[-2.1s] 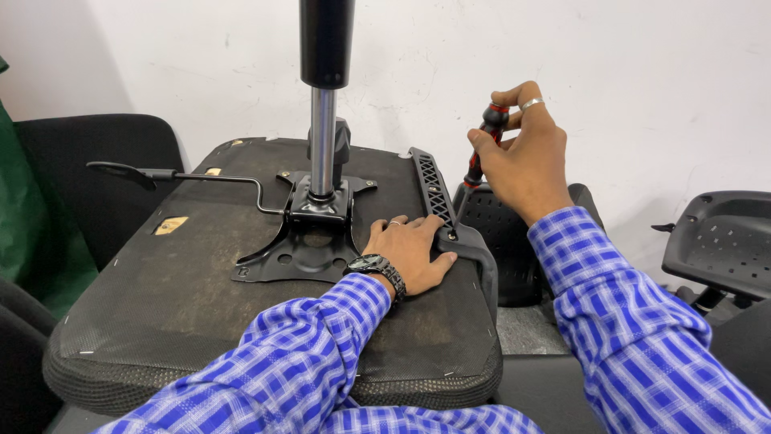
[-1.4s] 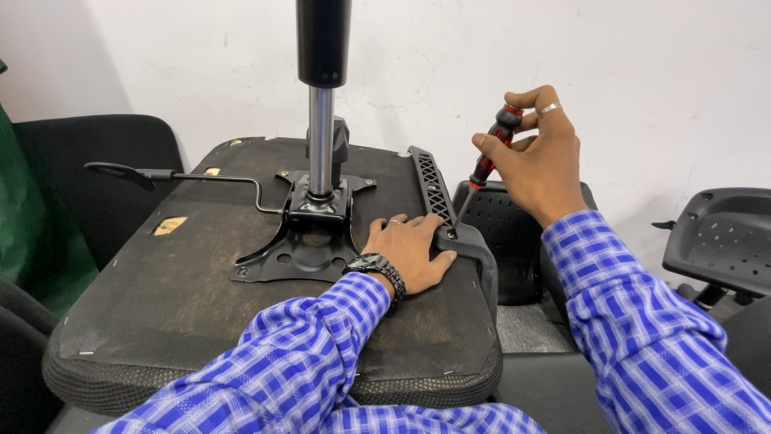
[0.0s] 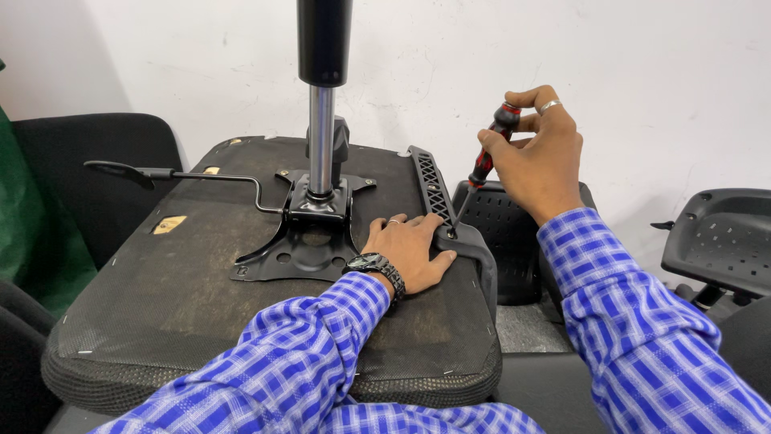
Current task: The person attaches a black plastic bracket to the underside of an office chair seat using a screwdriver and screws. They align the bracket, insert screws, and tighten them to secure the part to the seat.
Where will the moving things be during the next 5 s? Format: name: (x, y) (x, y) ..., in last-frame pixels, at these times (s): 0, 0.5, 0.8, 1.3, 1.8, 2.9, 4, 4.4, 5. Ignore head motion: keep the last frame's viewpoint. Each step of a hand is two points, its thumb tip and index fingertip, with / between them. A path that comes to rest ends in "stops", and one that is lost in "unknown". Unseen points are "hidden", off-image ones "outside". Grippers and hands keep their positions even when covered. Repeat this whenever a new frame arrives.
red and black screwdriver: (484, 164) (479, 163) (476, 163) (481, 164) (486, 164) (481, 165) (469, 161) stops
right hand: (488, 134)/(511, 103) (479, 141)/(502, 101) (471, 136)/(495, 104) (477, 133)/(503, 109) (486, 133)/(512, 109) (484, 127)/(506, 107) (463, 130)/(484, 104) (461, 136)/(485, 104) (469, 139)/(486, 105)

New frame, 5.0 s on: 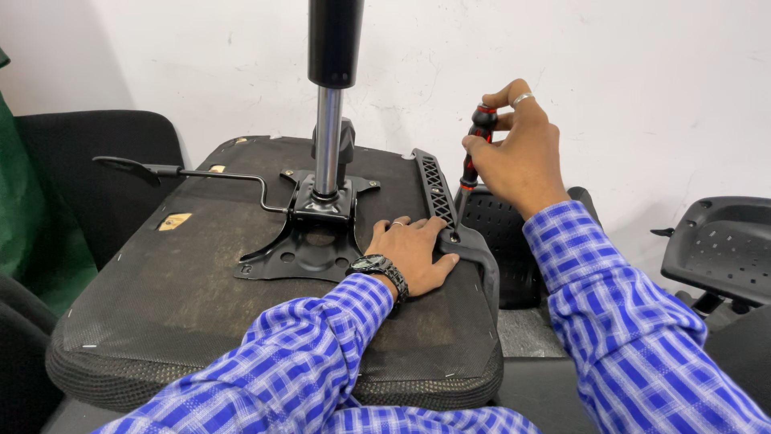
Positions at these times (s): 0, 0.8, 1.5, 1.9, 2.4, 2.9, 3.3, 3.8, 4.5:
red and black screwdriver: (472, 165) (473, 166) (474, 168) (485, 169) (490, 169) (488, 170) (482, 170) (486, 173) (477, 167)
right hand: (473, 141)/(490, 108) (469, 138)/(491, 110) (466, 136)/(494, 109) (490, 141)/(515, 110) (487, 138)/(519, 115) (480, 138)/(519, 117) (474, 139)/(507, 118) (488, 134)/(515, 115) (469, 134)/(500, 111)

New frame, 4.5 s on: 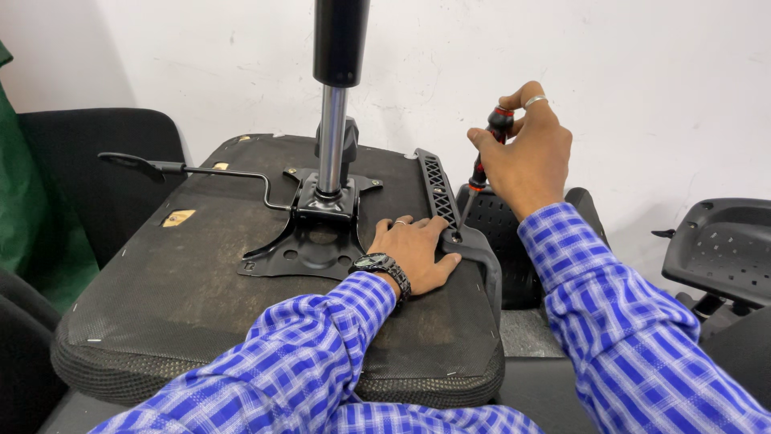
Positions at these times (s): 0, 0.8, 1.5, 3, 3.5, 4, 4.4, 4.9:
red and black screwdriver: (482, 168) (525, 216) (523, 281) (526, 316) (525, 320) (523, 320) (524, 324) (532, 338)
left hand: (455, 259)/(440, 227) (455, 259)/(440, 225) (452, 252)/(431, 216) (451, 232)/(431, 207) (346, 139)/(283, 111) (350, 142)/(322, 137) (348, 154)/(324, 139) (348, 171)/(325, 152)
right hand: (474, 134)/(505, 112) (491, 226)/(518, 213) (463, 260)/(469, 261) (475, 261)/(501, 272) (475, 264)/(491, 278) (474, 262)/(497, 279) (475, 261)/(503, 282) (477, 264)/(502, 291)

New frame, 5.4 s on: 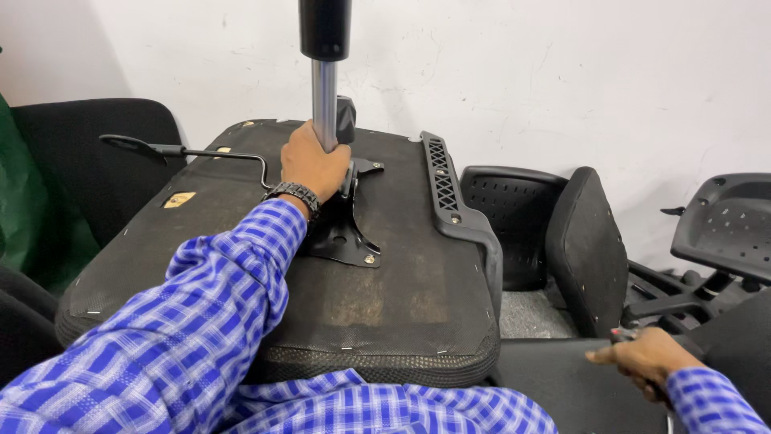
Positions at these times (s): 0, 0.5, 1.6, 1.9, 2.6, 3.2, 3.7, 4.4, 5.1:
red and black screwdriver: (644, 368) (649, 433) outside outside (608, 415) (635, 385) (630, 275) (623, 276) (508, 305)
silver screw: hidden hidden hidden hidden (568, 407) (579, 329) (618, 212) (599, 207) (447, 282)
left hand: (342, 148)/(330, 137) (318, 128)/(308, 131) (331, 128)/(319, 132) (333, 129)/(322, 132) (334, 129)/(324, 133) (335, 130)/(323, 131) (337, 131)/(321, 128) (336, 132)/(324, 130) (351, 123)/(330, 132)
right hand: (590, 354)/(625, 372) (600, 422)/outside outside (590, 428)/outside (571, 407)/(586, 403) (579, 338)/(578, 339) (609, 222)/(605, 218) (593, 217)/(584, 216) (444, 268)/(443, 270)

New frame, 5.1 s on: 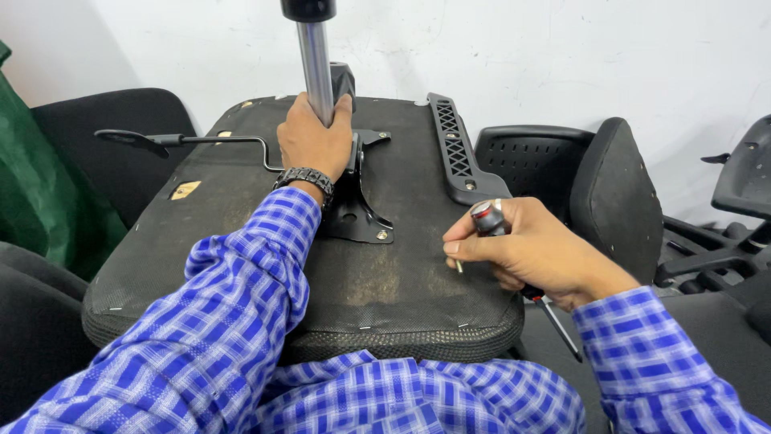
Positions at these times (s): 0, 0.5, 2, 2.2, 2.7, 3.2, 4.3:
red and black screwdriver: (525, 285) (508, 290) (505, 289) (506, 289) (505, 286) (502, 286) (542, 235)
silver screw: (458, 263) (437, 264) (434, 271) (435, 272) (435, 267) (434, 268) (489, 196)
left hand: (347, 99)/(327, 111) (343, 118)/(321, 107) (344, 85)/(333, 115) (306, 69)/(320, 86) (292, 90)/(294, 109) (299, 91)/(300, 112) (336, 39)/(342, 83)
right hand: (454, 248)/(453, 250) (437, 252)/(435, 253) (431, 258)/(432, 262) (431, 258)/(432, 262) (432, 254)/(431, 257) (430, 256)/(430, 258) (495, 181)/(496, 189)

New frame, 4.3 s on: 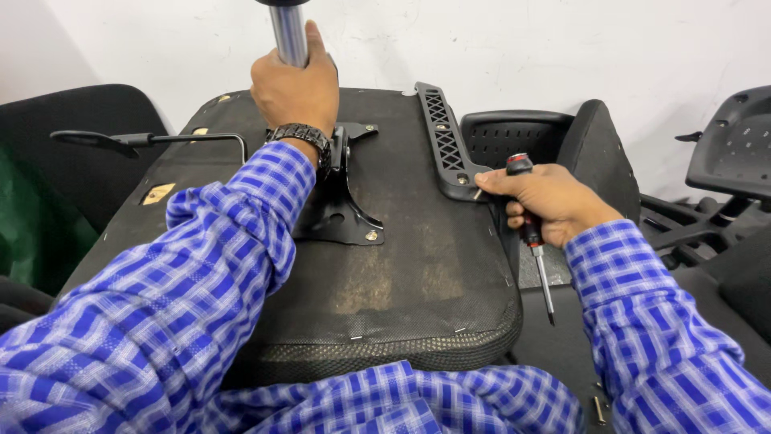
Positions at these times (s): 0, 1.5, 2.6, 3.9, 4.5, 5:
red and black screwdriver: (532, 231) (475, 130) (470, 120) (486, 119) (472, 125) (476, 122)
black office chair seat with gas lift: (295, 225) (303, 218) (299, 220) (306, 221) stops
silver screw: (478, 192) (434, 130) (435, 131) hidden hidden (428, 130)
left hand: (310, 25)/(319, 73) (311, 57)/(316, 84) (316, 59)/(315, 85) stops
right hand: (484, 176)/(485, 184) (433, 123)/(446, 119) (438, 126)/(443, 121) (442, 130)/(437, 121) (426, 130)/(436, 122) (430, 128)/(436, 125)

